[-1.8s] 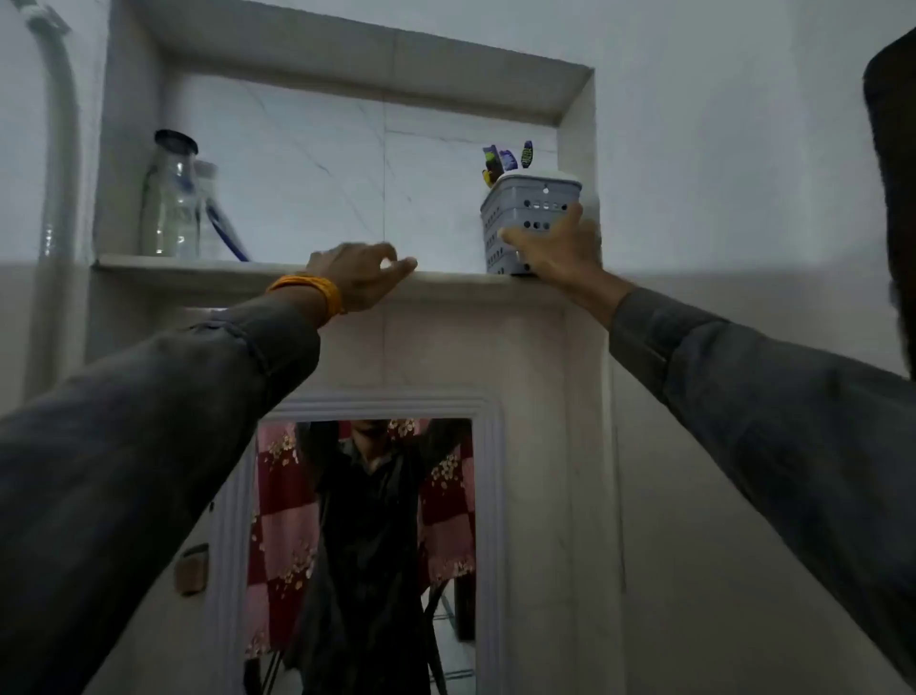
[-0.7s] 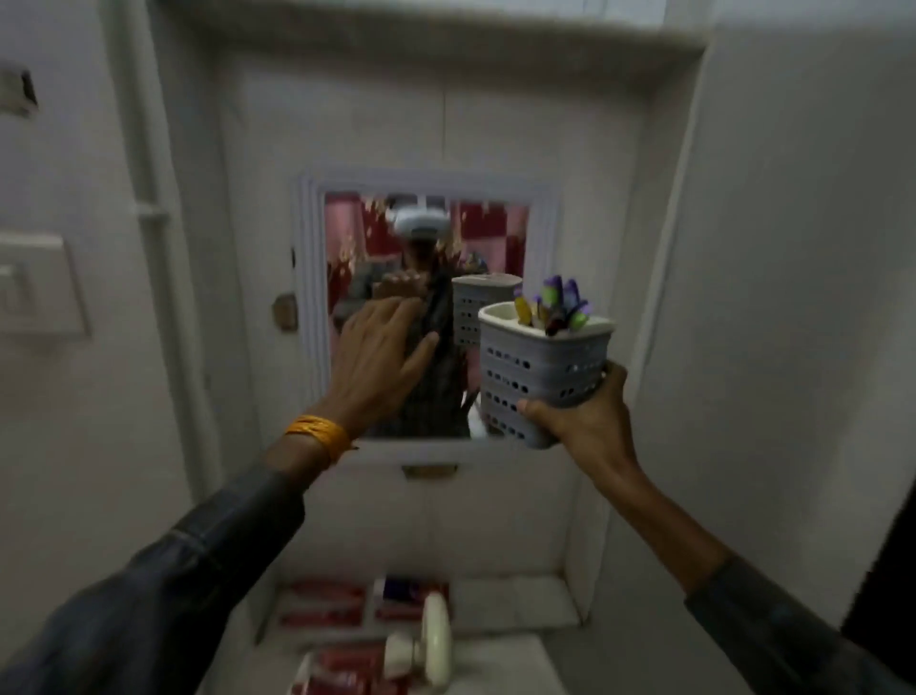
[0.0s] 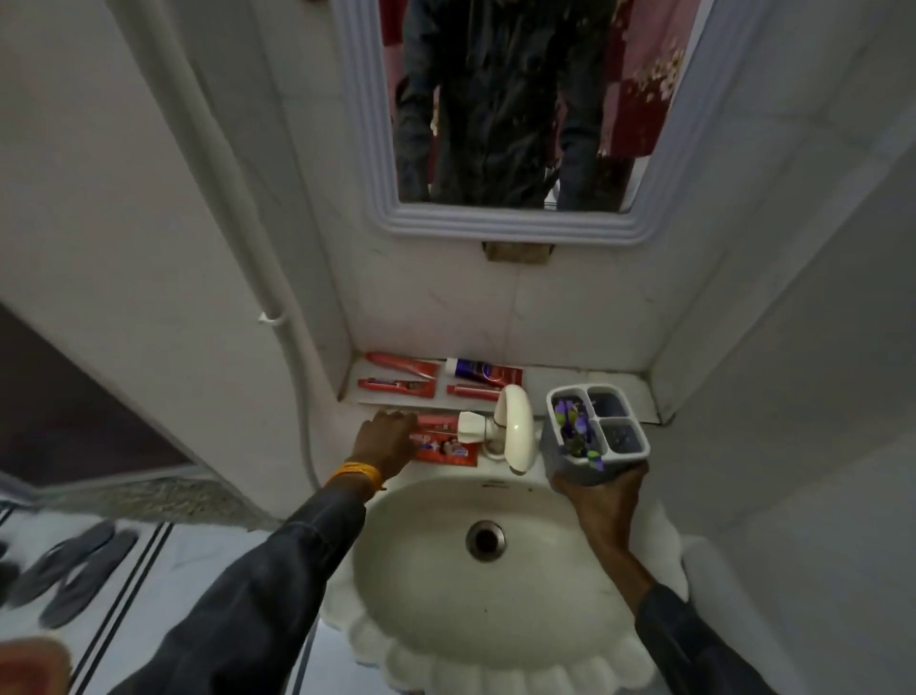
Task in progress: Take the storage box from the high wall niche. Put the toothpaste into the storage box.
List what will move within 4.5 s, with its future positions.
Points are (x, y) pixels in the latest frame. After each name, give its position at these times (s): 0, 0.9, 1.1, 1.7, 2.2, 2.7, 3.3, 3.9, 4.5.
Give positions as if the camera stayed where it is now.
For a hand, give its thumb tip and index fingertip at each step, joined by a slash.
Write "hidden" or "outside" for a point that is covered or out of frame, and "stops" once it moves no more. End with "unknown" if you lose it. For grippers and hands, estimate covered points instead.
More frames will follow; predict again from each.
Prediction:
wide red printed toothpaste tube: (441, 451) (470, 299) (543, 320) (569, 409) (562, 411) stops
red toothpaste tube: (435, 423) (435, 423) (435, 422) (434, 422) (433, 421) (442, 427) (532, 340) (565, 400) (564, 398)
left hand: (420, 446)/(415, 426) (487, 334)/(484, 315) (554, 347)/(551, 328) (551, 410)/(562, 404) (413, 427)/(414, 418) (436, 426)/(433, 413) (539, 353)/(539, 344) (563, 396)/(560, 391) (545, 399)/(546, 397)
right hand: (547, 486)/(618, 448) (544, 478)/(616, 447) (544, 474)/(614, 446) (541, 475)/(612, 439) (542, 479)/(606, 445) (539, 469)/(607, 444) (535, 463)/(602, 433) (539, 476)/(605, 433) (543, 475)/(603, 429)

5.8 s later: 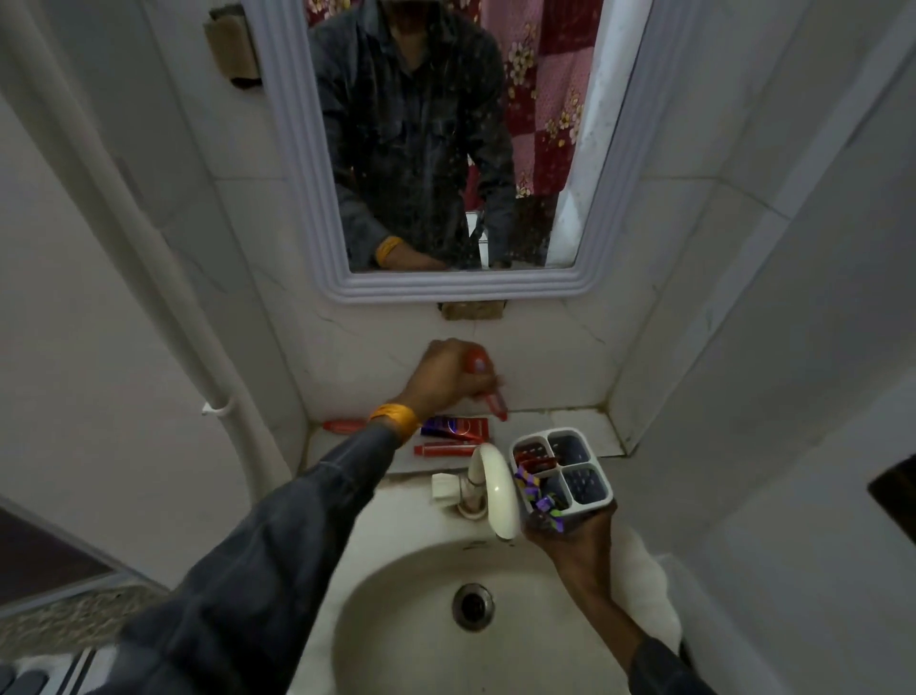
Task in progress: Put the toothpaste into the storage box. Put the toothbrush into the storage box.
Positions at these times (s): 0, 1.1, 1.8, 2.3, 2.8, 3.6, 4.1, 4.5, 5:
grey perforated storage box: (561, 477) (558, 479) (559, 480) (561, 487) (559, 479) (562, 483) (566, 497) (565, 491) (563, 484)
slim red toothpaste tube: (485, 381) (566, 460) (566, 460) hidden hidden hidden hidden hidden hidden
blue and red toothpaste tube: (452, 427) (460, 425) (476, 384) (574, 426) (570, 450) stops
slim red toothpaste tube: (445, 450) (445, 450) (445, 450) (445, 450) (445, 450) (530, 393) (590, 486) stops
orange-red toothpaste tube: (346, 427) (346, 427) (346, 427) (346, 427) (346, 427) (346, 427) (346, 427) (346, 427) (362, 441)
left hand: (499, 383)/(489, 379) (448, 423)/(444, 416) (481, 411)/(470, 385) (579, 440)/(576, 424) (458, 424)/(459, 419) (543, 404)/(532, 385) (584, 490)/(580, 477) (442, 411)/(442, 407) (388, 434)/(380, 426)

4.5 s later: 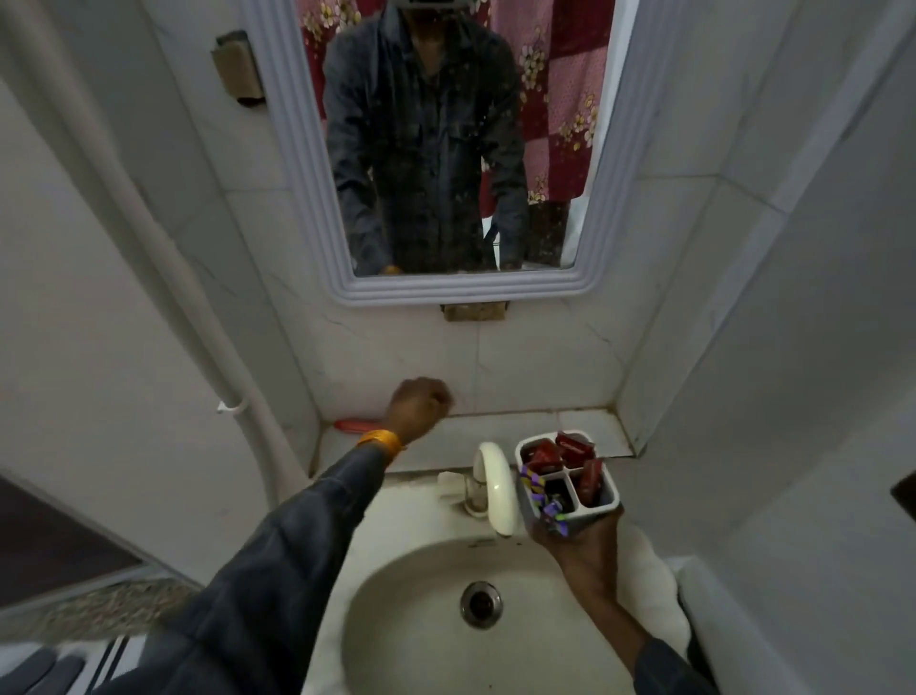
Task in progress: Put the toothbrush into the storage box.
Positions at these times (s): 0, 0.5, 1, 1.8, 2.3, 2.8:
orange-red toothpaste tube: (361, 426) (371, 439) (502, 385) (600, 458) (592, 468) (595, 492)
left hand: (447, 410)/(448, 407) (397, 433)/(390, 426) (508, 373)/(497, 362) (592, 441)/(585, 428) (584, 443)/(581, 435) (583, 460)/(578, 454)

